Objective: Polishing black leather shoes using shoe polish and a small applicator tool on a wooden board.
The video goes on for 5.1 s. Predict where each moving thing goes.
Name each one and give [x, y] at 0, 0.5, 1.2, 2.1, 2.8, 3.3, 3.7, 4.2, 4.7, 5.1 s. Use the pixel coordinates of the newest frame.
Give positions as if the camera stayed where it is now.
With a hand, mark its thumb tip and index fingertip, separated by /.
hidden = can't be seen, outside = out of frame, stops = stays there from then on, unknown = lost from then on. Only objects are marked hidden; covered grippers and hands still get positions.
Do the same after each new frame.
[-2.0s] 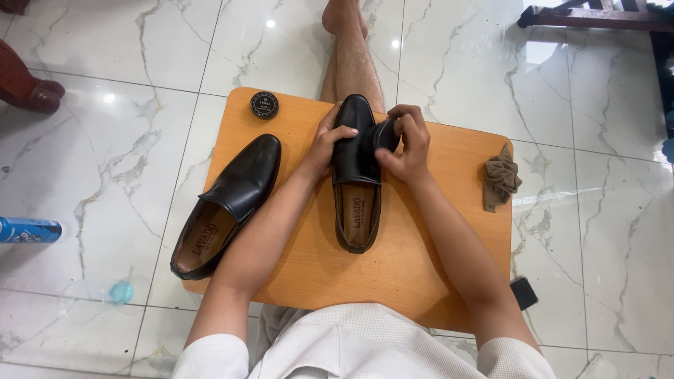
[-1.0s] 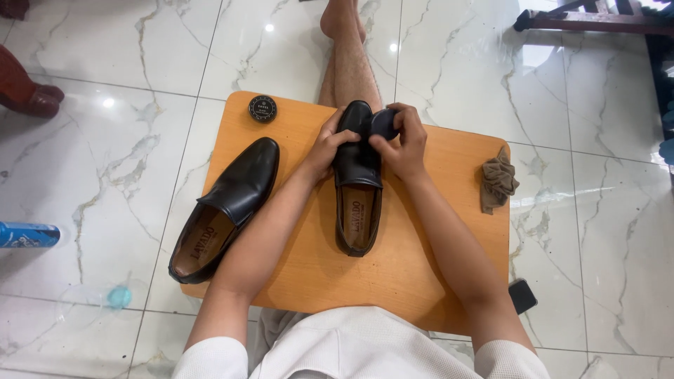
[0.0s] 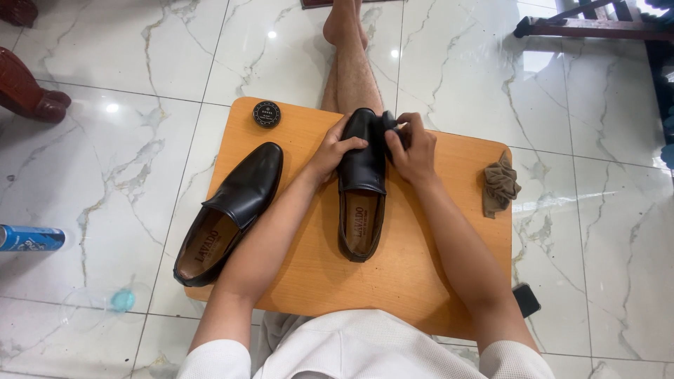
black leather loafer: [362, 184] [363, 184] [359, 182] [355, 184] [361, 193] [367, 196] [377, 181] [372, 157] stops
black oval shoe brush: [389, 131] [386, 122] [385, 134] [390, 170] [404, 150] [428, 151] [426, 151] [410, 155] [372, 201] [373, 197]
left hand: [368, 142]/[366, 122] [367, 144]/[366, 123] [360, 130]/[359, 118] [364, 144]/[360, 114] [374, 148]/[371, 116] [384, 223]/[396, 169] [360, 163]/[389, 136] [350, 151]/[373, 119] [340, 145]/[367, 115] [343, 145]/[367, 117]
right hand: [386, 132]/[399, 124] [383, 128]/[393, 115] [383, 140]/[387, 130] [382, 185]/[390, 157] [398, 157]/[413, 143] [442, 151]/[426, 145] [438, 153]/[428, 141] [396, 165]/[416, 135] [362, 219]/[380, 183] [362, 214]/[383, 176]

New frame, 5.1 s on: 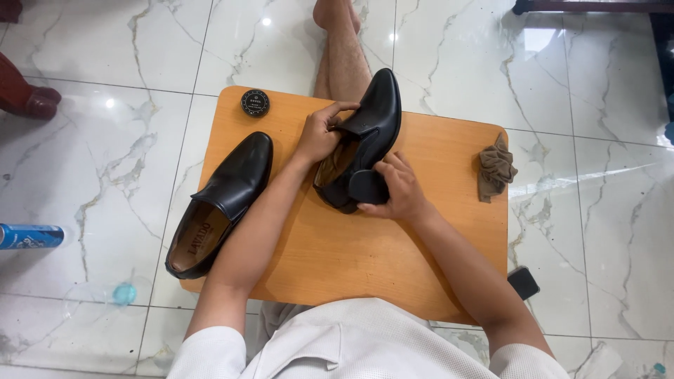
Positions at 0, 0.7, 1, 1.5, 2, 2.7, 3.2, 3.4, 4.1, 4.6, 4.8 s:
black oval shoe brush: [366, 186] [392, 151] [383, 157] [397, 136] [366, 177] [374, 168] [396, 151] [386, 159] [360, 196] [386, 161] [369, 187]
right hand: [355, 204]/[375, 164] [375, 164]/[399, 137] [368, 175]/[386, 138] [383, 150]/[407, 121] [357, 198]/[369, 154] [365, 189]/[378, 145] [380, 166]/[398, 135] [375, 176]/[393, 147] [349, 217]/[362, 175] [371, 175]/[391, 143] [356, 205]/[375, 166]

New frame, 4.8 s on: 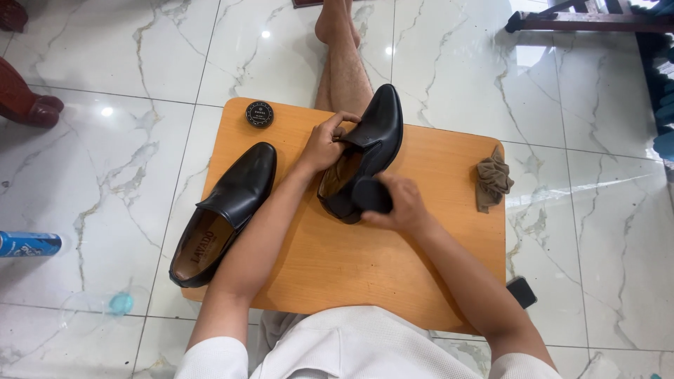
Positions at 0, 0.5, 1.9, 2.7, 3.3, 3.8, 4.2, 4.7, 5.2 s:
black oval shoe brush: [371, 196] [377, 186] [369, 205] [370, 205] [395, 158] [373, 196] [381, 180] [397, 159] [385, 176]
right hand: [358, 214]/[377, 176] [362, 203]/[384, 168] [352, 223]/[379, 194] [360, 226]/[378, 195] [382, 170]/[401, 167] [359, 215]/[381, 191] [367, 200]/[385, 181] [384, 174]/[401, 168] [369, 195]/[388, 177]

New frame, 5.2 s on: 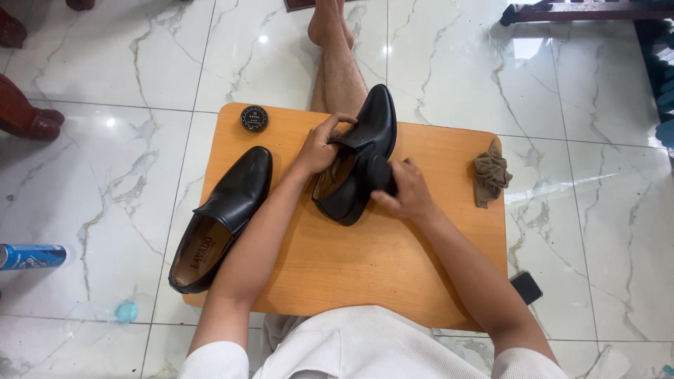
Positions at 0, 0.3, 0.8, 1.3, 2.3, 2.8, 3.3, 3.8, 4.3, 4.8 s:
black oval shoe brush: [380, 176] [377, 182] [395, 156] [378, 183] [392, 157] [374, 185] [395, 157] [385, 170] [377, 184] [387, 164]
right hand: [365, 196]/[383, 176] [361, 202]/[380, 179] [380, 174]/[405, 166] [362, 206]/[385, 181] [379, 175]/[399, 168] [362, 209]/[381, 184] [382, 172]/[399, 162] [371, 189]/[389, 171] [361, 207]/[384, 182] [373, 183]/[391, 169]

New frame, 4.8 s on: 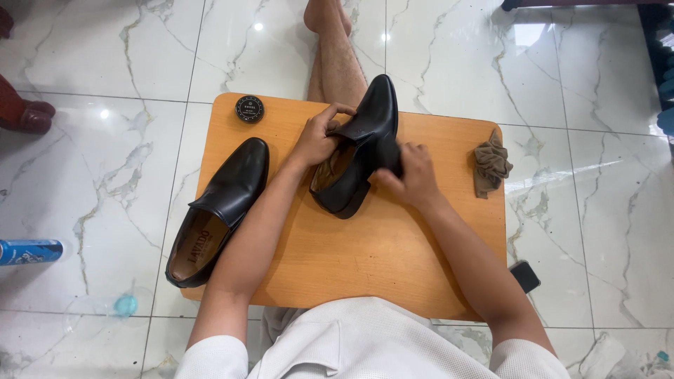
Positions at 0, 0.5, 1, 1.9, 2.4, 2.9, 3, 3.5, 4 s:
black oval shoe brush: [386, 155] [397, 143] [377, 176] [397, 144] [376, 175] [398, 145] [382, 170] [388, 156] [395, 146]
right hand: [372, 175]/[391, 160] [382, 158]/[402, 156] [364, 200]/[382, 172] [382, 160]/[400, 156] [363, 199]/[382, 177] [383, 160]/[402, 158] [365, 191]/[384, 174] [371, 171]/[392, 160] [380, 163]/[399, 155]

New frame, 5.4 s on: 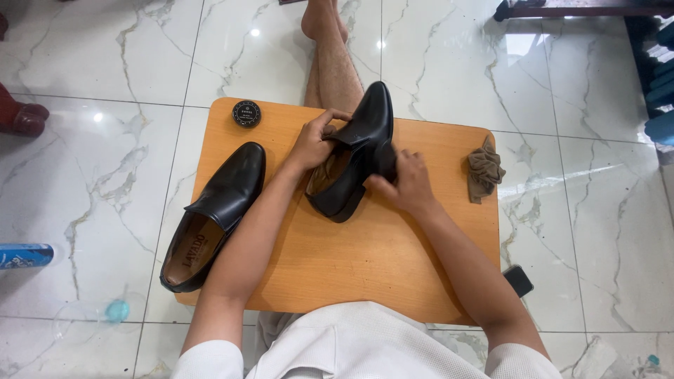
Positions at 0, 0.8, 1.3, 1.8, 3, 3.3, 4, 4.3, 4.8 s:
black oval shoe brush: [383, 161] [394, 150] [381, 163] [391, 145] [380, 168] [382, 161] [377, 167] stops
right hand: [363, 180]/[385, 168] [380, 162]/[405, 128] [370, 179]/[387, 137] [385, 159]/[397, 125] [381, 178]/[392, 139] [384, 166]/[401, 131] [386, 168]/[395, 135] [378, 177]/[385, 141] [382, 173]/[391, 138]

